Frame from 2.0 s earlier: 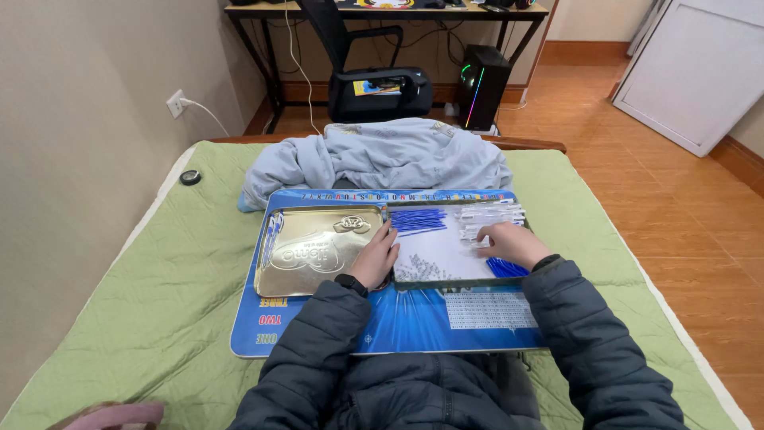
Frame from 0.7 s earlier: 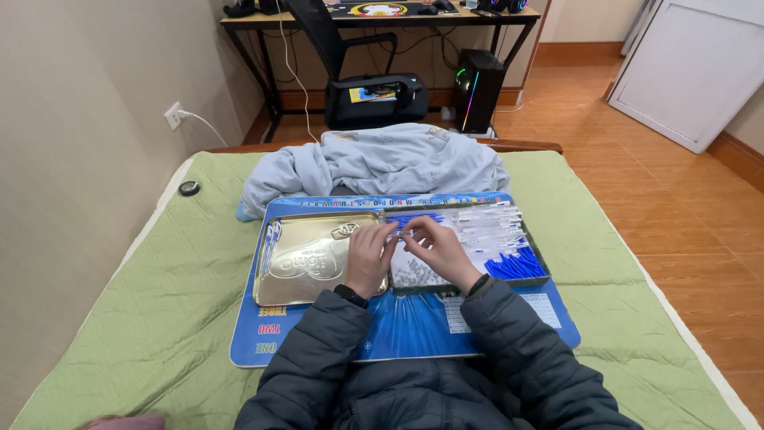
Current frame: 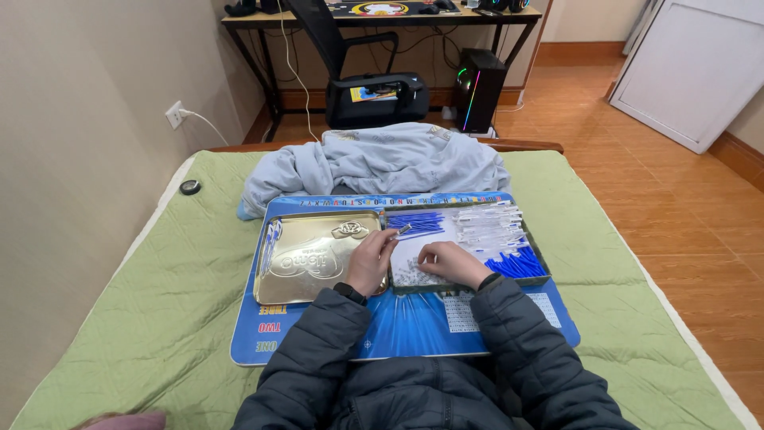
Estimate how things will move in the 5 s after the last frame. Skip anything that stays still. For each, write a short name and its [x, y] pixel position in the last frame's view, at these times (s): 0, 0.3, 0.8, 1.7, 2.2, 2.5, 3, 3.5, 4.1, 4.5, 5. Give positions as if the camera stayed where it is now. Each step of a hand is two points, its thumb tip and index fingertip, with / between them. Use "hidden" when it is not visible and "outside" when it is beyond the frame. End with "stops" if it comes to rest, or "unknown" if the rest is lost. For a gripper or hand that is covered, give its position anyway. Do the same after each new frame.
right hand: [421, 268]/[420, 264] [419, 268]/[416, 261] [414, 241]/[412, 234] [413, 240]/[407, 233] [446, 243]/[446, 243] [447, 252]/[443, 253] [423, 236]/[425, 235] [419, 234]/[420, 233] [429, 227]/[422, 222] [441, 215]/[434, 211] [440, 217]/[451, 198]

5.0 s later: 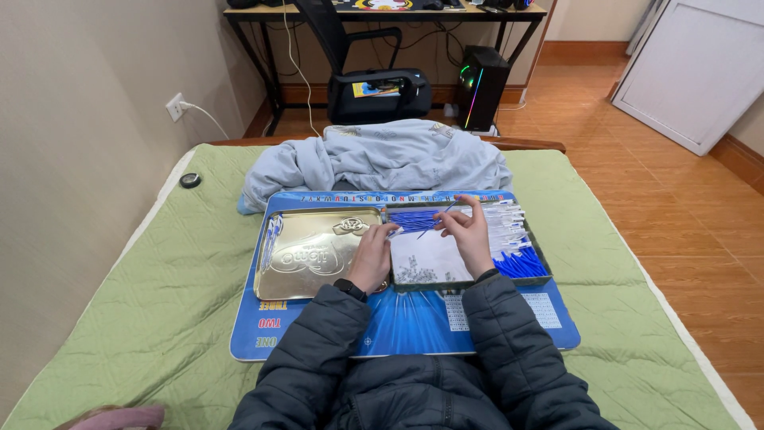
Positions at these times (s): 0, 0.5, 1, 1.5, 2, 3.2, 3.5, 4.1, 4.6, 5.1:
thin blue ink refill: [434, 222] [432, 224] [421, 228] [419, 228] [411, 233] hidden hidden hidden hidden hidden
blue pen plunger: hidden hidden hidden hidden hidden hidden hidden hidden [524, 254] [472, 222]
right hand: [444, 215]/[456, 197] [444, 212]/[445, 207] [444, 215]/[448, 207] [442, 217]/[442, 211] [433, 222]/[425, 223] [505, 187]/[501, 186] [510, 246]/[514, 251] [513, 259]/[524, 254] [521, 263]/[527, 259] [473, 218]/[470, 208]

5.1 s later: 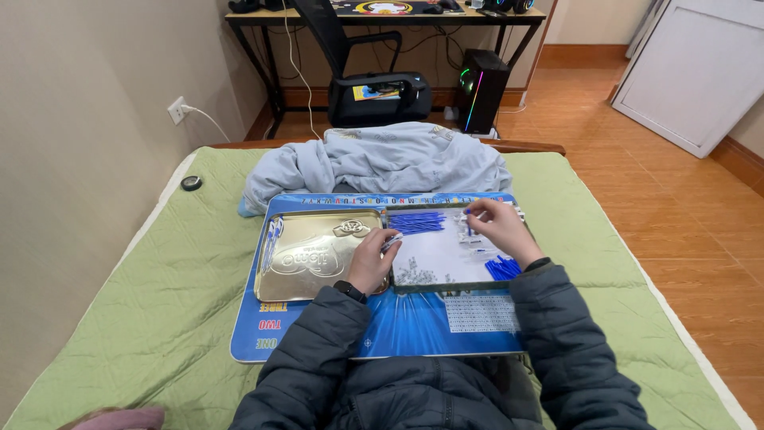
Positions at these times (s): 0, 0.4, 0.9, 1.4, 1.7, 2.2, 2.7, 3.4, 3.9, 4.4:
blue pen plunger: [469, 223] [419, 224] [409, 235] [407, 236] [407, 236] [408, 235] [408, 235] [409, 239] [406, 242] hidden
right hand: [470, 219]/[467, 210] [423, 226]/[422, 218] [419, 232]/[420, 224] [417, 233]/[413, 226] [418, 235]/[415, 228] [420, 231]/[418, 229] [418, 234]/[416, 227] [414, 241]/[413, 235] [410, 247]/[408, 239] [418, 233]/[412, 231]

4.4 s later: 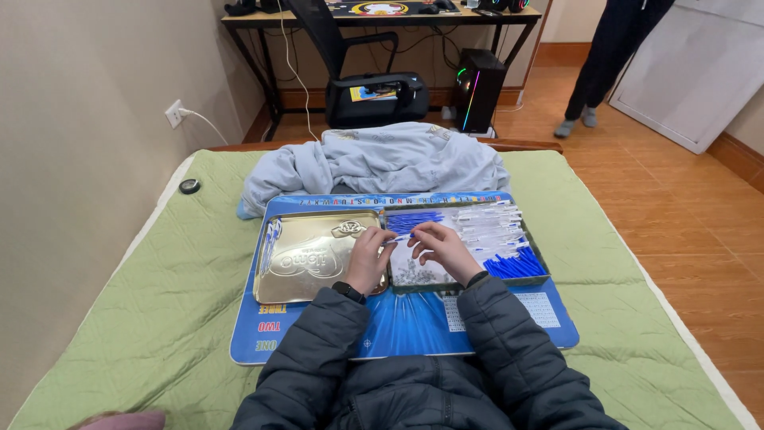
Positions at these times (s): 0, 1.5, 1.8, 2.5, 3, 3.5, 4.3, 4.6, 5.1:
clear white pen barrel: [399, 239] [401, 244] [401, 244] [401, 237] [402, 243] [391, 226] [294, 233] [307, 238] [301, 235]
left hand: [395, 244]/[397, 235] [400, 247]/[402, 241] [400, 247]/[403, 241] [398, 241]/[398, 236] [402, 248]/[401, 240] [388, 233]/[387, 229] [290, 240]/[290, 233] [295, 251]/[300, 244] [294, 251]/[296, 244]
right hand: [415, 233]/[409, 230] [416, 241]/[411, 239] [416, 241]/[413, 241] [427, 224]/[412, 226] [420, 234]/[407, 237] [425, 223]/[412, 230] stops

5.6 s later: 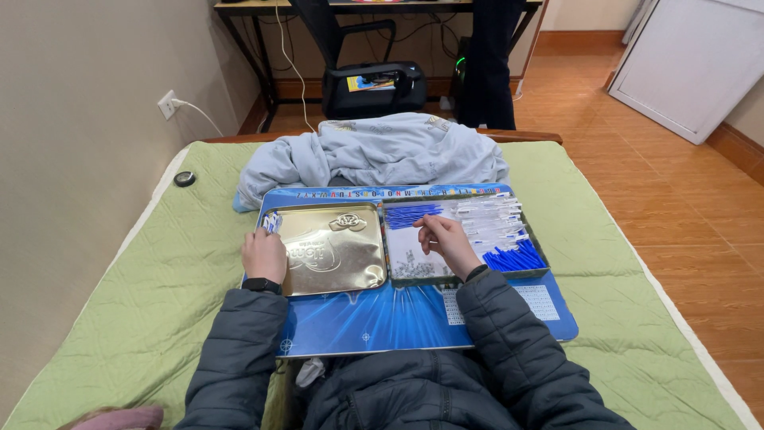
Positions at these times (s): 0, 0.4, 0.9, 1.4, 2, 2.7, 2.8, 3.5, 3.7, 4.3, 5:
clear white pen barrel: [273, 226] [274, 225] hidden hidden hidden [268, 243] stops
clear white pen barrel: hidden hidden hidden hidden hidden hidden hidden [473, 232] [472, 232] [395, 227] [389, 232]
left hand: [279, 244]/[277, 241] [280, 242]/[277, 240] [279, 239]/[278, 236] [282, 239]/[282, 237] [283, 237]/[282, 235] [376, 240]/[378, 237] [375, 242]/[377, 239] [372, 242]/[374, 240] [372, 242]/[374, 240] [399, 235]/[397, 215] [388, 240]/[389, 230]
right hand: [426, 217]/[416, 224] [427, 216]/[416, 223] [528, 283]/[495, 308] [608, 419]/[599, 408] outside/[536, 428] [451, 221]/[450, 225] [459, 226]/[460, 228] [467, 236]/[468, 235] [467, 235]/[469, 234] [402, 230]/[405, 220] [405, 256]/[402, 247]

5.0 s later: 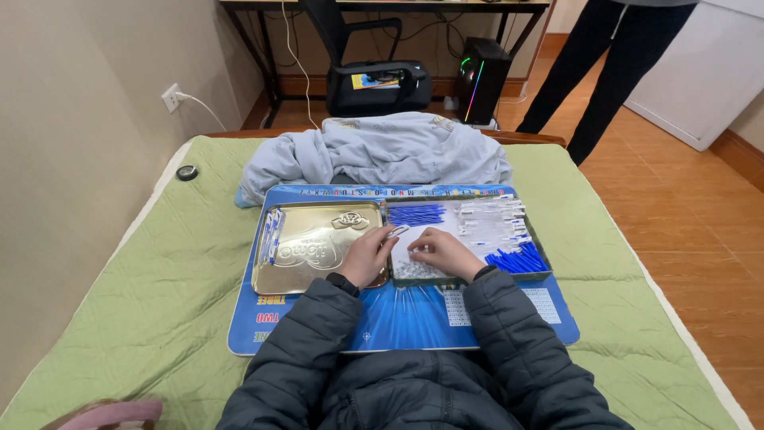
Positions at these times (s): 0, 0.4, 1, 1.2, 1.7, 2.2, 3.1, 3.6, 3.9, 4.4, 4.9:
right hand: [412, 256]/[409, 248] [413, 255]/[412, 250] [418, 253]/[417, 248] [419, 254]/[417, 247] [422, 254]/[419, 247] [426, 253]/[424, 248] [419, 240]/[414, 233] [417, 241]/[413, 240] [421, 235]/[413, 232] [406, 228]/[406, 225] [415, 222]/[416, 219]

